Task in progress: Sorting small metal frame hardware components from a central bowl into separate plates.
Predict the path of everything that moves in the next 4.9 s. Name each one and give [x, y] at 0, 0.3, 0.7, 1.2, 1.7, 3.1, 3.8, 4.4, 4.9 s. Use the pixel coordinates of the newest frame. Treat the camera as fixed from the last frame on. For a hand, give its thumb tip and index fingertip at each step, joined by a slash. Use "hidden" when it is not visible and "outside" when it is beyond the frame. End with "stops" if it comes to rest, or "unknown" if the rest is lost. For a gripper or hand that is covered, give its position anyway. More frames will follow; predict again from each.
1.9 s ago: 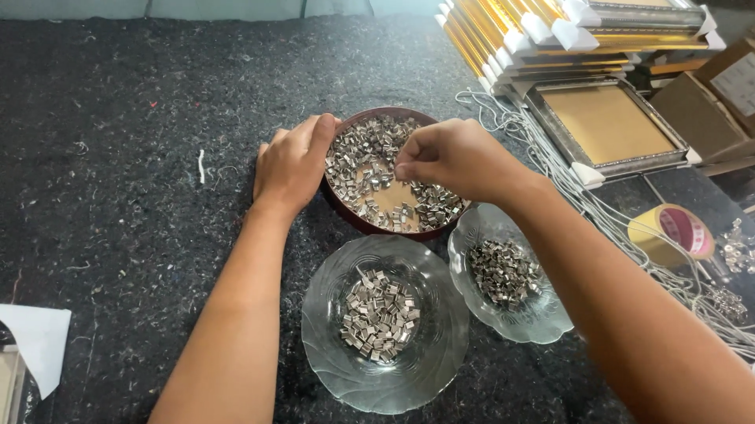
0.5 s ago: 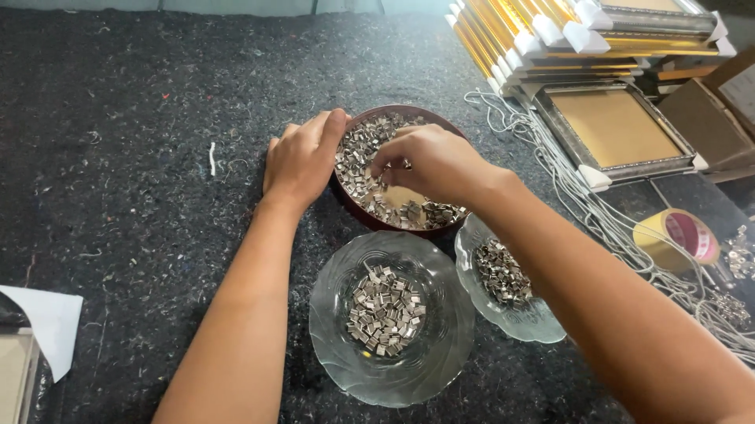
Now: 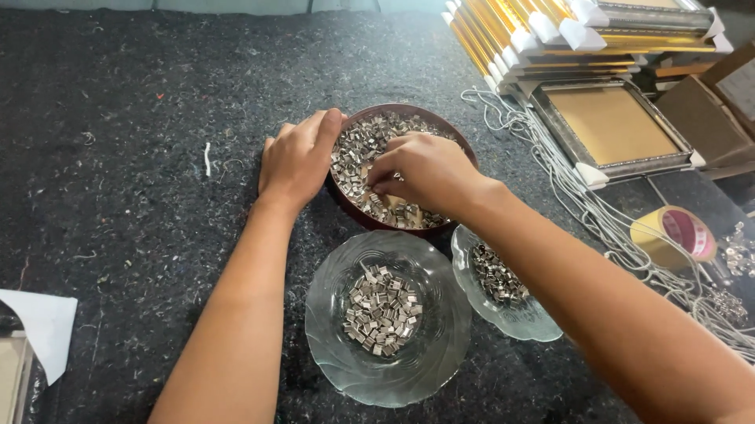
small silver metal clips: hidden hidden hidden hidden hidden hidden [382, 195] [394, 181] hidden
left hand: [334, 108]/[342, 126] [334, 108]/[342, 127] [337, 109]/[342, 123] [339, 109]/[346, 125] [341, 114]/[351, 124] [346, 123]/[351, 119] [380, 185]/[384, 180] [386, 182]/[392, 182] [428, 167]/[428, 165]
right hand: [375, 193]/[375, 188] [379, 179]/[382, 174] [369, 187]/[369, 184] [406, 167]/[403, 166] [579, 215]/[558, 217] [486, 136]/[474, 123] [474, 137]/[458, 122] [475, 131]/[458, 119] [484, 127]/[463, 117]

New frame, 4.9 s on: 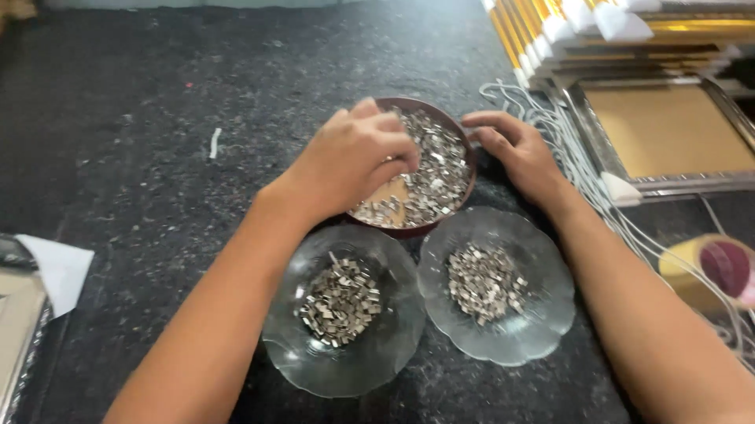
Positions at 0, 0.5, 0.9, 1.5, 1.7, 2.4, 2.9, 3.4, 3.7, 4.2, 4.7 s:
left hand: [406, 169]/[405, 167] [412, 168]/[434, 156] [344, 160]/[347, 154] [354, 168]/[356, 165] [363, 156]/[371, 156] [330, 141]/[337, 139] [358, 184]/[360, 183] [359, 160]/[363, 155] [358, 164]/[366, 160] [362, 164]/[375, 160] [358, 162]/[363, 158]

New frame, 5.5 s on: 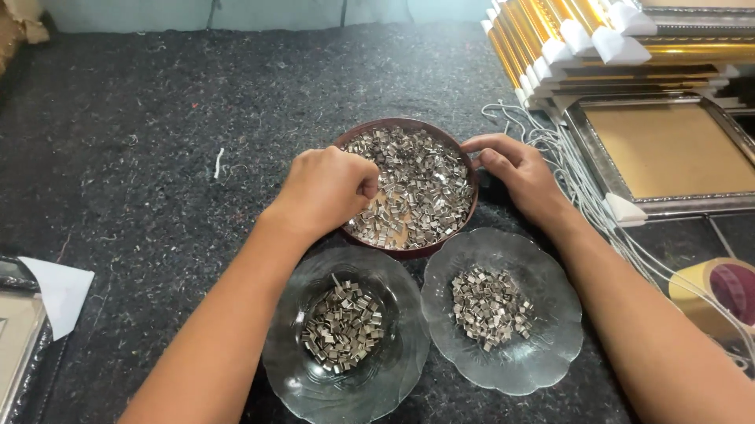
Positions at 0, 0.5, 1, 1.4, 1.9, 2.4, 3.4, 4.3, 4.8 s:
small silver metal clips: [416, 210] [456, 235] hidden hidden hidden hidden hidden hidden hidden
small silver metal clips: hidden hidden hidden hidden [376, 177] [375, 184] [381, 197] [375, 163] hidden
left hand: [360, 202]/[363, 198] [493, 250]/[494, 228] [362, 159]/[378, 136] [409, 208]/[441, 200] [367, 179]/[375, 174] [367, 184]/[369, 181] [374, 190]/[381, 194] [376, 157]/[377, 151] [420, 174]/[428, 158]

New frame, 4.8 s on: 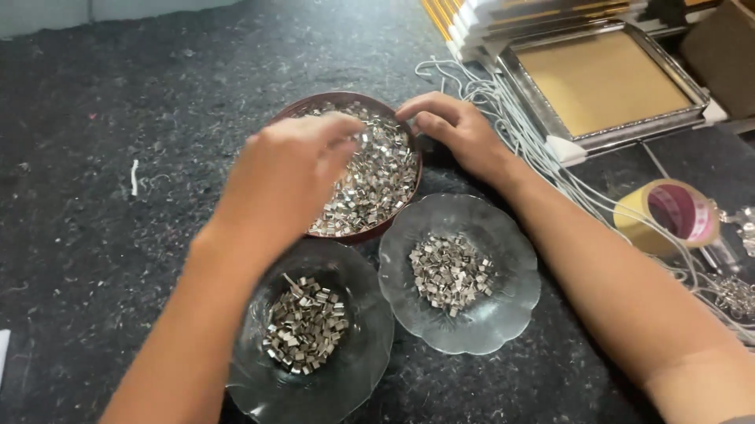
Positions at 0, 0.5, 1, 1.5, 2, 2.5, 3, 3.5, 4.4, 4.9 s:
small silver metal clips: hidden hidden hidden [345, 185] [326, 177] [326, 167] [328, 170] hidden hidden hidden
left hand: [352, 150]/[359, 131] [325, 179]/[341, 171] [316, 193]/[321, 188] [329, 185]/[344, 185] [315, 174]/[324, 177] [316, 170]/[319, 167] [317, 170]/[334, 163] [320, 187]/[317, 189] [301, 149]/[331, 114] [316, 164]/[351, 138]

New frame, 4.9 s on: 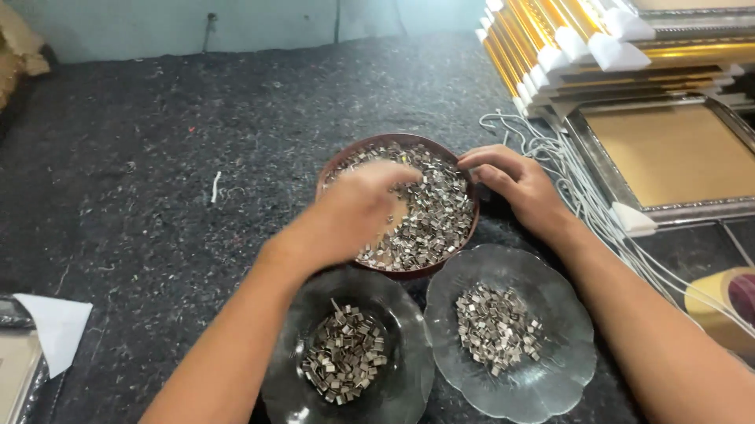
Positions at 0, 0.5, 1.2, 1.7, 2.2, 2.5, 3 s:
small silver metal clips: hidden [373, 207] [382, 211] [383, 221] [376, 204] [373, 208] [487, 261]
left hand: [384, 202]/[420, 182] [369, 210]/[375, 204] [376, 213]/[382, 211] [381, 222]/[382, 218] [372, 207]/[379, 204] [372, 207]/[375, 206] [478, 241]/[499, 231]

